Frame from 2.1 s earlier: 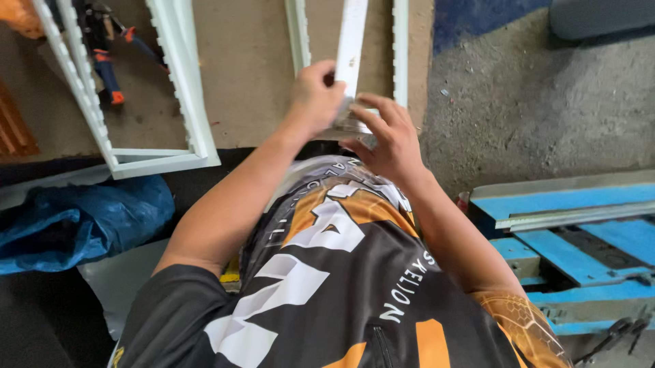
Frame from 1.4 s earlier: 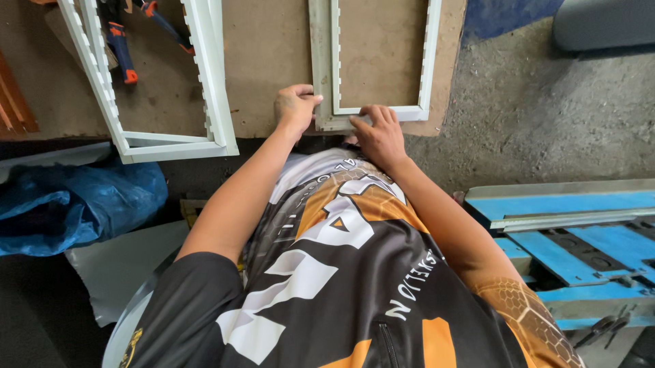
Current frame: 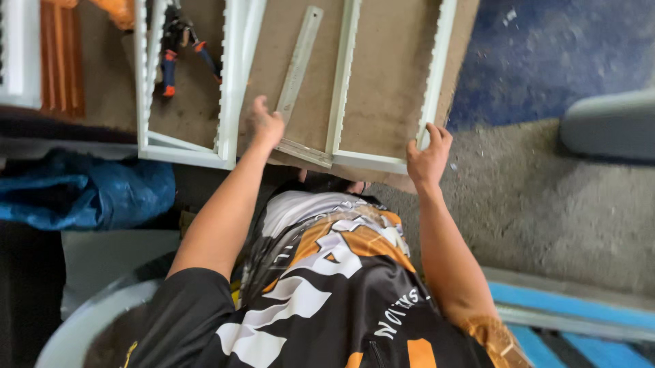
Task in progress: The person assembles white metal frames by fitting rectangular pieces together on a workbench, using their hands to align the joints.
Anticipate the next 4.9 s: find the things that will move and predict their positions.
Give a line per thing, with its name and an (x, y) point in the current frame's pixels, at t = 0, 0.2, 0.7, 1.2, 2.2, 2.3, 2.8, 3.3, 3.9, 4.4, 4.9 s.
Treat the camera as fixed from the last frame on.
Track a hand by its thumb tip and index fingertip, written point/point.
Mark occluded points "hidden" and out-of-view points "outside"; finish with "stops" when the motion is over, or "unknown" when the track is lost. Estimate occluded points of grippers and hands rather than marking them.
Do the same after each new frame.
white notched metal frame: (392, 77) (391, 59) (420, 7) outside outside outside outside outside (115, 77) stops
white notched metal frame: (187, 66) (187, 66) (187, 66) (187, 66) (187, 66) (187, 66) (187, 66) (187, 66) (265, 19) (302, 20) (412, 42)
left hand: (271, 117)/(266, 102) (324, 129)/(308, 116) (388, 115)/(382, 106) (225, 50)/(230, 73) outside outside outside (3, 38)/outside (233, 120)/(217, 102) (261, 115)/(232, 108) (340, 115)/(343, 101)
right hand: (414, 140)/(429, 123) (408, 133)/(427, 114) (440, 109)/(460, 80) (340, 94)/(361, 59) (55, 59)/(69, 20) (56, 60)/(75, 23) (55, 68)/(71, 28) (88, 84)/(104, 47) (308, 117)/(339, 99) (334, 110)/(353, 97) (432, 117)/(442, 103)

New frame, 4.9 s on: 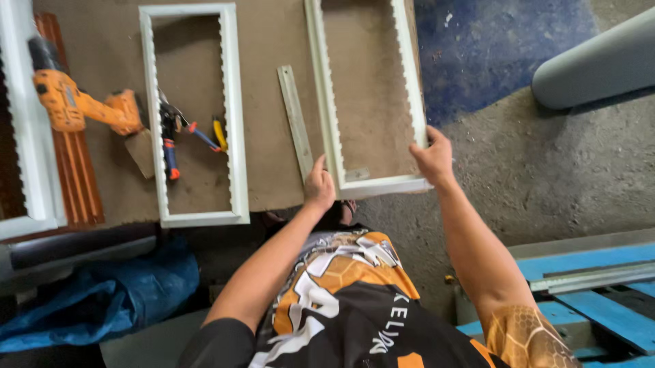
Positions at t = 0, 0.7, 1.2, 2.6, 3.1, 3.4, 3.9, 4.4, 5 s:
metal L-shaped try square: (298, 131) (280, 184) (346, 136) (407, 146) (406, 145) (407, 146) (396, 145) (304, 147) (312, 147)
white notched metal frame: (366, 87) (375, 86) (368, 122) stops
left hand: (326, 168)/(326, 154) (322, 250)/(318, 231) (388, 223)/(386, 223) (368, 199)/(377, 173) (364, 199)/(377, 177) (366, 199)/(377, 176) (400, 177)/(389, 159) (301, 164)/(300, 157) (308, 165)/(302, 158)
right hand: (412, 144)/(417, 127) (415, 143)/(425, 127) (388, 229)/(385, 196) (410, 180)/(412, 169) (407, 185)/(413, 167) (406, 184)/(415, 167) (387, 207)/(389, 193) (342, 205)/(336, 193) (345, 197)/(343, 176)

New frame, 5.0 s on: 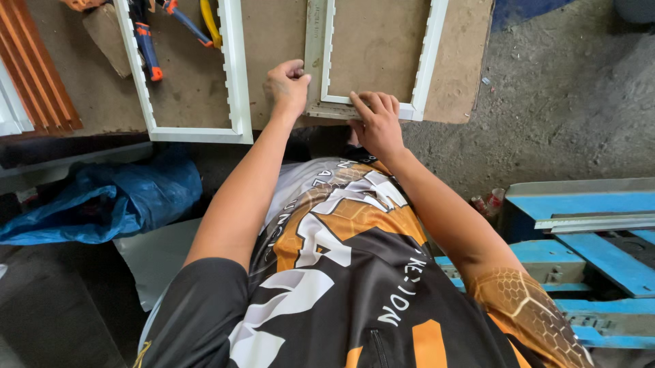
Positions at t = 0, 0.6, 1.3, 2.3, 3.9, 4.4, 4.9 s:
metal L-shaped try square: (314, 51) (306, 35) (306, 35) (306, 39) (287, 23) (287, 23) (277, 39)
white notched metal frame: (379, 41) (379, 41) (369, 44) (373, 20) outside outside (407, 8)
left hand: (309, 77)/(301, 66) (321, 68)/(301, 38) (320, 75)/(320, 32) (310, 90)/(291, 77) (351, 25)/(349, 49) (347, 22)/(329, 12) (299, 103)/(269, 85)
right hand: (351, 122)/(352, 95) (355, 117)/(362, 86) (407, 87)/(411, 60) (369, 118)/(373, 96) outside (423, 103)/(440, 90) (441, 91)/(455, 74)

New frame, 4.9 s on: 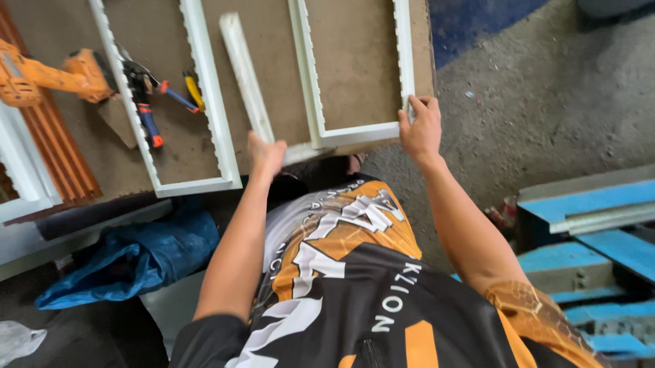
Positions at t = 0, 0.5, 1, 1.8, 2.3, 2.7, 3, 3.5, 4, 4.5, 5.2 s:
metal L-shaped try square: (252, 92) (304, 94) (441, 104) (406, 86) (401, 70) (396, 72) (391, 66) (304, 74) (284, 84) (286, 88) (290, 78)
white notched metal frame: (355, 51) (348, 59) (344, 59) (341, 51) (340, 63) stops
left hand: (278, 142)/(251, 130) (325, 166)/(309, 129) (378, 129)/(395, 97) (378, 124)/(391, 93) (364, 145)/(372, 118) (358, 143)/(369, 118) (362, 151)/(370, 122) (307, 109)/(313, 104) (288, 112)/(285, 107) (284, 109)/(281, 98) (311, 82)/(304, 90)
right hand: (402, 114)/(411, 97) (343, 171)/(342, 140) (422, 142)/(416, 140) (403, 123)/(406, 112) (400, 114)/(407, 99) (395, 126)/(403, 115) (390, 126)/(391, 123) (324, 149)/(319, 125) (318, 142)/(304, 123) (323, 137)/(319, 113) (326, 125)/(322, 118)

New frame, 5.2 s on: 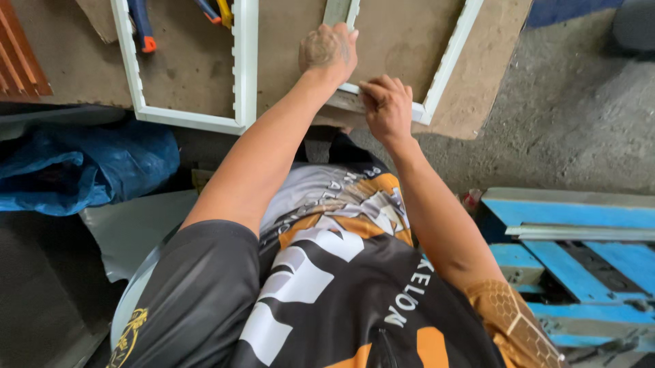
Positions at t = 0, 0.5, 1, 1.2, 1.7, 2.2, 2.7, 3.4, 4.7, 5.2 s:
metal L-shaped try square: (335, 20) (335, 48) (329, 40) (336, 31) (357, 107) (357, 107) (348, 104) (343, 20) (327, 47) (363, 39)
white notched metal frame: (404, 41) (404, 41) (404, 41) (404, 41) (404, 22) (405, 25) (410, 28) (410, 28) outside outside
left hand: (354, 33)/(340, 39) (326, 107)/(312, 54) (314, 84)/(309, 62) (325, 62)/(313, 29) (357, 8)/outside (357, 5)/outside (363, 6)/outside (351, 55)/(328, 30) (366, 90)/(350, 66) (85, 52)/(65, 14)
right hand: (362, 96)/(359, 87) (369, 130)/(378, 94) (365, 129)/(373, 100) (366, 126)/(378, 97) (425, 85)/(447, 64) (424, 83)/(452, 61) (358, 119)/(371, 89) (359, 130)/(374, 98) (565, 102)/(619, 55) (292, 73)/(323, 16)

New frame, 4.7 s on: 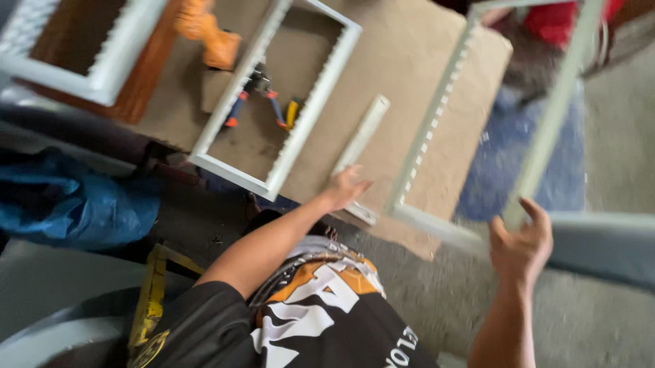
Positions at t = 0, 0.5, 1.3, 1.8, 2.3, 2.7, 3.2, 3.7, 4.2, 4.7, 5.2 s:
metal L-shaped try square: (354, 151) (378, 156) (378, 156) (378, 156) (378, 156) (378, 156) (376, 160) (425, 201) (444, 246) (440, 223) (404, 183)
white notched metal frame: (498, 118) (340, 36) outside outside (98, 55) stops
white notched metal frame: (276, 94) (276, 94) (276, 94) (276, 94) (276, 94) (320, 85) (315, 88) (345, 100) (368, 110) (363, 92) (365, 102)
left hand: (376, 182)/(366, 167) (256, 90)/(249, 72) (72, 26)/(61, 1) (81, 28)/(66, 6) (68, 10)/outside (246, 141)/(234, 120) (305, 143)/(296, 143) (311, 156)/(301, 158) (331, 181)/(328, 148) (365, 194)/(375, 185) (364, 185)/(371, 174)
right hand: (500, 218)/(526, 199) (355, 142)/(385, 120) (127, 55)/(159, 33) (143, 65)/(168, 43) (213, 120)/(224, 113) (313, 156)/(346, 152) (342, 202)/(360, 184) (387, 231)/(388, 223) (428, 251)/(446, 252) (428, 247)/(431, 246) (391, 223)/(396, 222)

